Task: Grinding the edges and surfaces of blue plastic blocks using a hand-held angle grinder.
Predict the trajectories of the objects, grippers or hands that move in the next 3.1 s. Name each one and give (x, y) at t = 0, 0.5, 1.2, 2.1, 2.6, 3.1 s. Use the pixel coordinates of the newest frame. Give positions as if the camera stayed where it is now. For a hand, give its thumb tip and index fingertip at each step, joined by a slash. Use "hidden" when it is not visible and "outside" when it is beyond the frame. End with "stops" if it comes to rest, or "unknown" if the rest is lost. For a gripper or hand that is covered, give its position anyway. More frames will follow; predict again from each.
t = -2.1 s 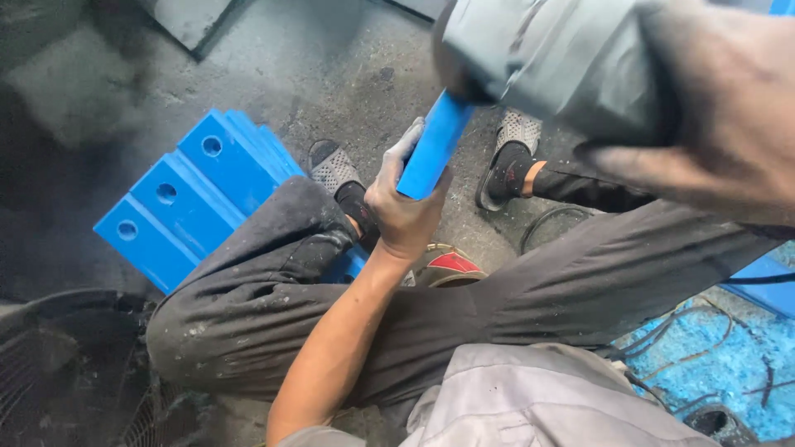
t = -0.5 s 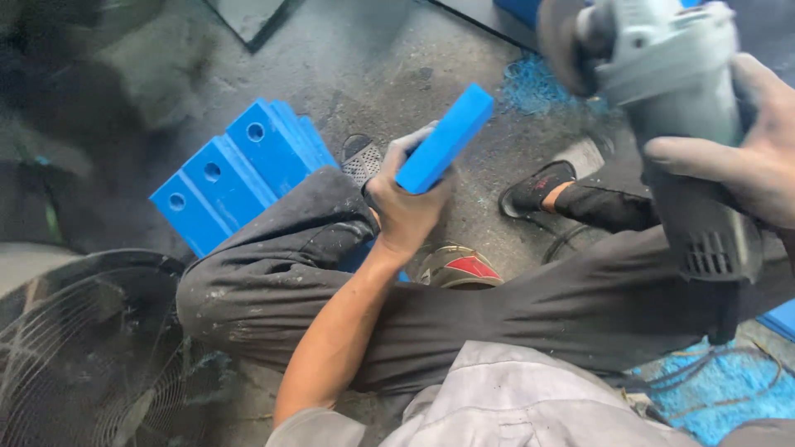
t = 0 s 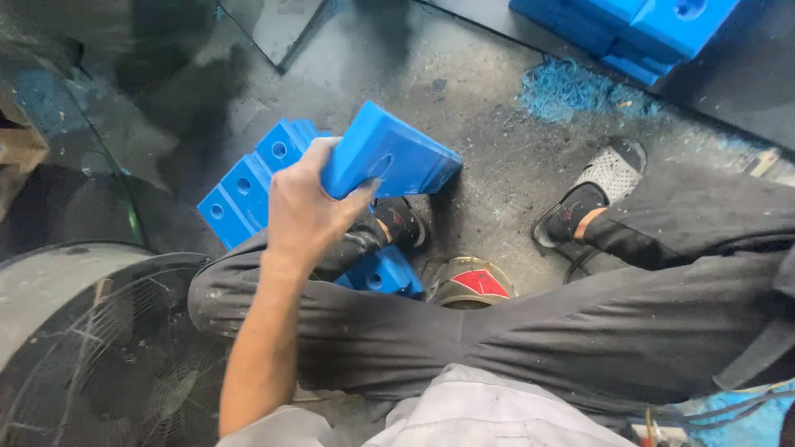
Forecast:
long blue plastic block with holes: (391, 155) (405, 137) (451, 123) outside outside outside
left hand: (374, 171)/(343, 135) (372, 137)/(344, 64) (361, 121)/(344, 80) (547, 45)/(531, 43) outside/(535, 11) outside/(563, 2)

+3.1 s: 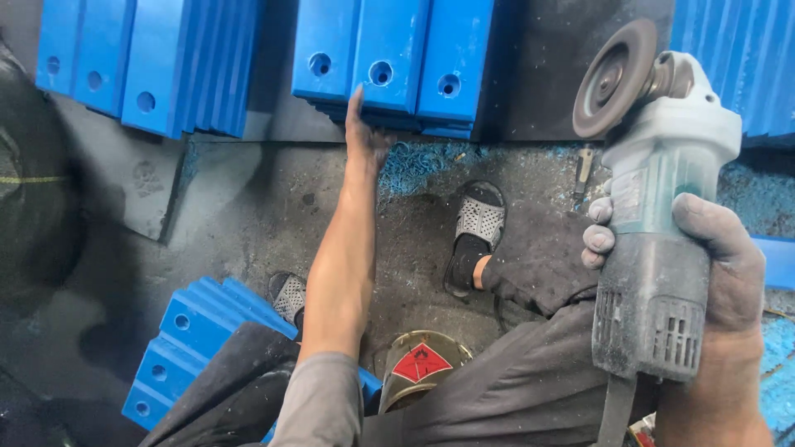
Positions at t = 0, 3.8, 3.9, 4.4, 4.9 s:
gray angle grinder: (658, 205) (491, 292) (467, 317) (410, 356) (384, 353)
long blue plastic block with holes: (178, 376) (223, 341) (224, 341) (244, 317) (270, 325)
left hand: (359, 91)/(376, 93) (215, 366)/(203, 351) (213, 363)/(190, 348) (186, 414)/(160, 409) (217, 422)/(199, 419)
right hand: (691, 203)/(619, 188) (489, 324)/(503, 300) (463, 348)/(473, 309) (407, 386)/(407, 332) (377, 380)/(382, 324)

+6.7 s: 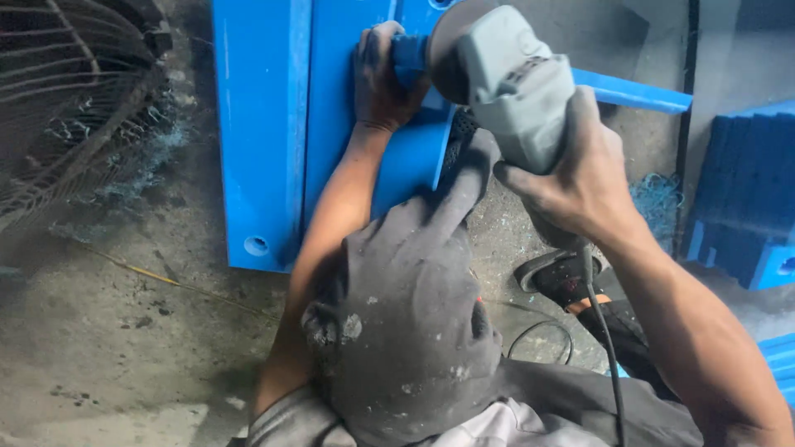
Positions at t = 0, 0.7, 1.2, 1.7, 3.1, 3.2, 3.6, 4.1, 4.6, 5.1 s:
gray angle grinder: (522, 106) (497, 102) (668, 166) (507, 89) (712, 180) (710, 179) (703, 203) outside outside outside
long blue plastic block with holes: (540, 77) (546, 77) (528, 76) (546, 60) (521, 62) (522, 62) (535, 55) outside outside (710, 346)
left hand: (436, 68)/(397, 28) (430, 64)/(402, 30) (436, 63)/(400, 26) (419, 47)/(384, 14) (410, 29)/(373, 9) (411, 26)/(375, 7) (421, 24)/(389, 1) (737, 139)/outside (775, 328)/outside (693, 350)/(747, 325)
right hand: (502, 172)/(556, 100) (484, 167)/(538, 94) (627, 181)/(681, 169) (501, 162)/(565, 104) (691, 171)/(743, 173) (685, 172)/(735, 176) (686, 191)/(725, 200) outside outside outside

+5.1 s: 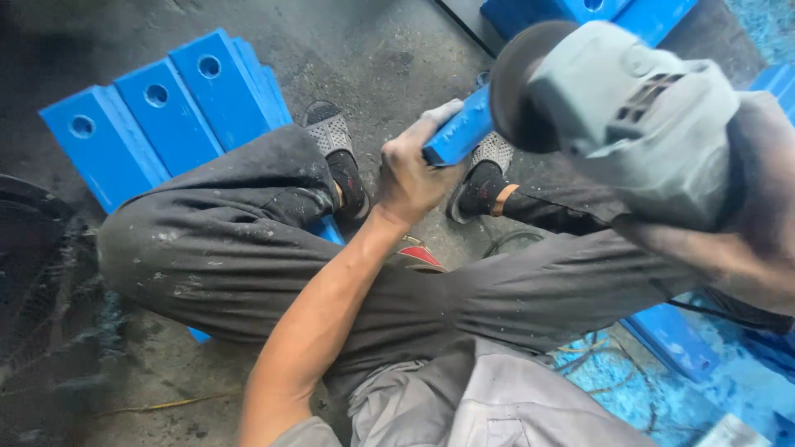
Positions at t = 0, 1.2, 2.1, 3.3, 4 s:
gray angle grinder: (634, 130) (547, 141) (577, 110) (596, 91) (581, 102)
long blue plastic block with holes: (463, 130) (411, 140) (457, 138) (465, 124) (459, 129)
right hand: (624, 226)/(682, 104) (571, 231)/(601, 104) (594, 206)/(638, 111) (598, 195)/(635, 98) (615, 187)/(629, 135)

